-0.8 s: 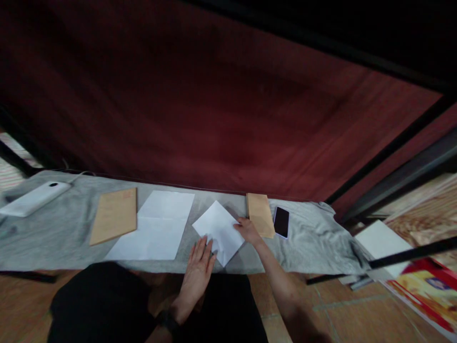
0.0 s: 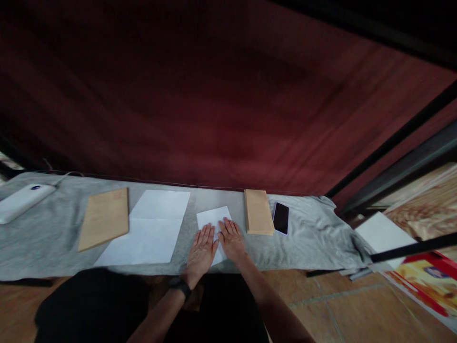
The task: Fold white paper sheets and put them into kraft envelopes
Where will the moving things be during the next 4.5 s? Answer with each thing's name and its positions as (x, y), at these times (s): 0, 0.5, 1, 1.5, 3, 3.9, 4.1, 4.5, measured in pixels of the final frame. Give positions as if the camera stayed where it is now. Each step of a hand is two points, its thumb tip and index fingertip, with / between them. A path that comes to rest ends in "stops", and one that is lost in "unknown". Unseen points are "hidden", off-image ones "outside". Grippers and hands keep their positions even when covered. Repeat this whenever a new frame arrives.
folded white paper sheet: (216, 233) (217, 235) (219, 236) (219, 233) (220, 233) (220, 238) (220, 241) (221, 242)
left hand: (216, 242)/(215, 228) (219, 261)/(218, 244) (213, 265)/(220, 252) (216, 254)/(217, 245) (208, 268)/(214, 249) (205, 266)/(216, 258) (205, 269)/(214, 261) (198, 261)/(208, 256)
right hand: (219, 235)/(219, 223) (204, 234)/(199, 226) (209, 215)/(208, 212) (204, 229)/(200, 224) (233, 259)/(234, 241) (240, 260)/(232, 246) (244, 261)/(230, 253) (242, 262)/(230, 255)

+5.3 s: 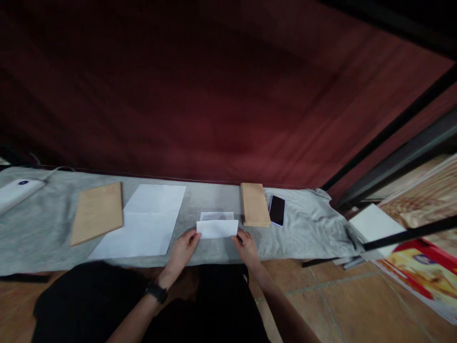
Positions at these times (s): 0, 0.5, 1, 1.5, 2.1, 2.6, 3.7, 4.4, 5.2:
left hand: (200, 234)/(201, 237) (200, 229)/(201, 231) (201, 226)/(200, 228) (201, 225)/(200, 228) (201, 226)/(199, 228) (216, 229)/(216, 220) (211, 230)/(207, 217) (217, 239)/(214, 224) (209, 236)/(214, 228)
right hand: (233, 237)/(232, 239) (235, 230)/(233, 234) (235, 228)/(235, 228) (234, 227)/(235, 223) (218, 234)/(222, 220) (219, 234)/(222, 220) (221, 228)/(225, 215) (223, 229)/(228, 216) (231, 228)/(229, 218)

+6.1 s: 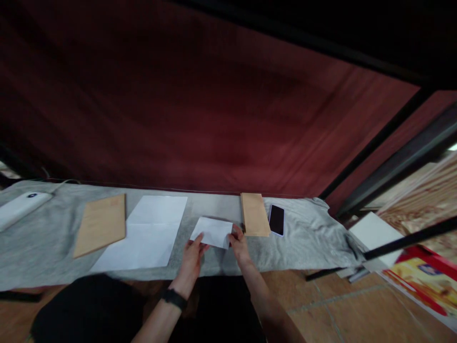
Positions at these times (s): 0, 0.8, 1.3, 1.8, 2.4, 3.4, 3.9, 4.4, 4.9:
left hand: (201, 237)/(203, 235) (198, 245)/(196, 233) (224, 240)/(221, 228) (213, 241)/(207, 228) (212, 242)/(208, 228) (215, 256)/(218, 243) (209, 255)/(216, 245) (205, 254)/(216, 246) (204, 240)/(199, 223)
right hand: (230, 235)/(230, 224) (221, 241)/(223, 228) (227, 242)/(225, 228) (222, 240)/(225, 227) (219, 242)/(223, 229) (228, 244)/(231, 230) (228, 243)/(231, 230) (224, 253)/(223, 238) (230, 241)/(222, 231)

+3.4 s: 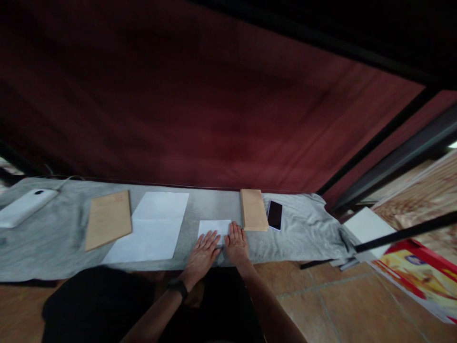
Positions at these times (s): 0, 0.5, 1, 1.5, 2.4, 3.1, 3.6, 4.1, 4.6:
left hand: (216, 249)/(218, 237) (210, 248)/(217, 238) (206, 247)/(217, 239) (205, 235)/(201, 219) (205, 227)/(204, 229) (206, 226)/(206, 220) (219, 238)/(214, 226) (217, 238)/(211, 225) (214, 238)/(211, 225)
right hand: (228, 238)/(230, 225) (227, 237)/(231, 225) (224, 246)/(223, 232) (230, 235)/(222, 226) (233, 236)/(232, 234) (218, 240)/(220, 227) (221, 240)/(222, 226) (227, 240)/(233, 227) (219, 243)/(223, 229)

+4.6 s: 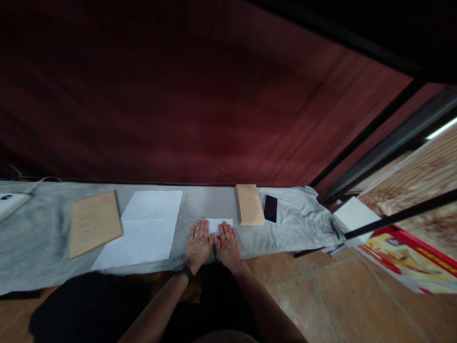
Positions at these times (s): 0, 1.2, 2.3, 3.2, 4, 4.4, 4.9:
left hand: (211, 235)/(207, 222) (213, 256)/(214, 243) (215, 258)/(214, 238) (215, 255)/(209, 236) (219, 240)/(218, 224) (218, 240)/(218, 225) (211, 246)/(213, 230)
right hand: (217, 239)/(220, 226) (205, 240)/(201, 231) (229, 240)/(229, 226) (225, 254)/(225, 237) (225, 254)/(225, 238) (228, 252)/(228, 237) (228, 235)/(231, 226)

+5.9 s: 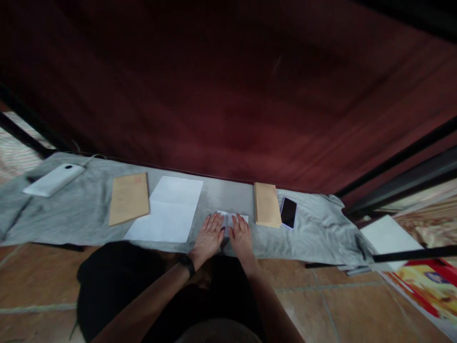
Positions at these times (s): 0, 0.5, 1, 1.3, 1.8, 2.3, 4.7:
kraft envelope: (129, 197) (129, 197) (129, 197) (129, 197) (144, 205) (161, 213) (213, 241)
left hand: (224, 232)/(224, 220) (223, 229)/(222, 215) (221, 229)/(218, 216) (176, 210)/(165, 199) unknown
right hand: (234, 229)/(234, 218) (233, 233)/(239, 220) (241, 236)/(246, 223) (230, 239)/(231, 226) (230, 239)/(230, 227) (218, 237)/(219, 226) unknown

